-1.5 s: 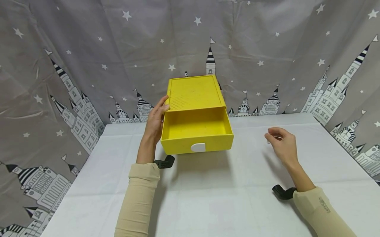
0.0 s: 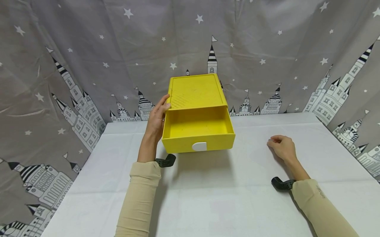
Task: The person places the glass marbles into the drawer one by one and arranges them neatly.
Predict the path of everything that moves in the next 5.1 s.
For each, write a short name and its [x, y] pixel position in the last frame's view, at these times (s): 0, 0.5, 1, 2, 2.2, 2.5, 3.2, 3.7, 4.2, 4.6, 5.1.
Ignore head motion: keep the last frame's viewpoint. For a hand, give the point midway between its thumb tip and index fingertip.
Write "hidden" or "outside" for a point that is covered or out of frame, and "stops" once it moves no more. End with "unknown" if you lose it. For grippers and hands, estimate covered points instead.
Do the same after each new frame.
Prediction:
small glass marble: [270, 141] [270, 141] [269, 141] [267, 139] [268, 138] [268, 137] [263, 133] [252, 132] [240, 126] [229, 125] hidden
right hand: [263, 141] [262, 143] [263, 142] [260, 140] [260, 138] [260, 137] [255, 134] [245, 133] [232, 128] [223, 126] [221, 126]

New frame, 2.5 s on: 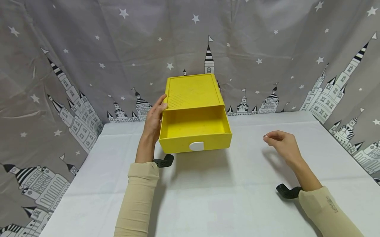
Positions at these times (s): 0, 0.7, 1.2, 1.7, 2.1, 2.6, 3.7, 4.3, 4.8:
small glass marble: [265, 136] [260, 132] [248, 131] [236, 126] [225, 125] hidden hidden hidden hidden
yellow plastic drawer with white handle: [195, 130] [195, 130] [195, 130] [195, 130] [195, 130] [195, 130] [197, 127] [195, 116] [195, 115]
right hand: [257, 137] [252, 134] [241, 133] [229, 128] [220, 126] [218, 125] [217, 118] [212, 105] [207, 105]

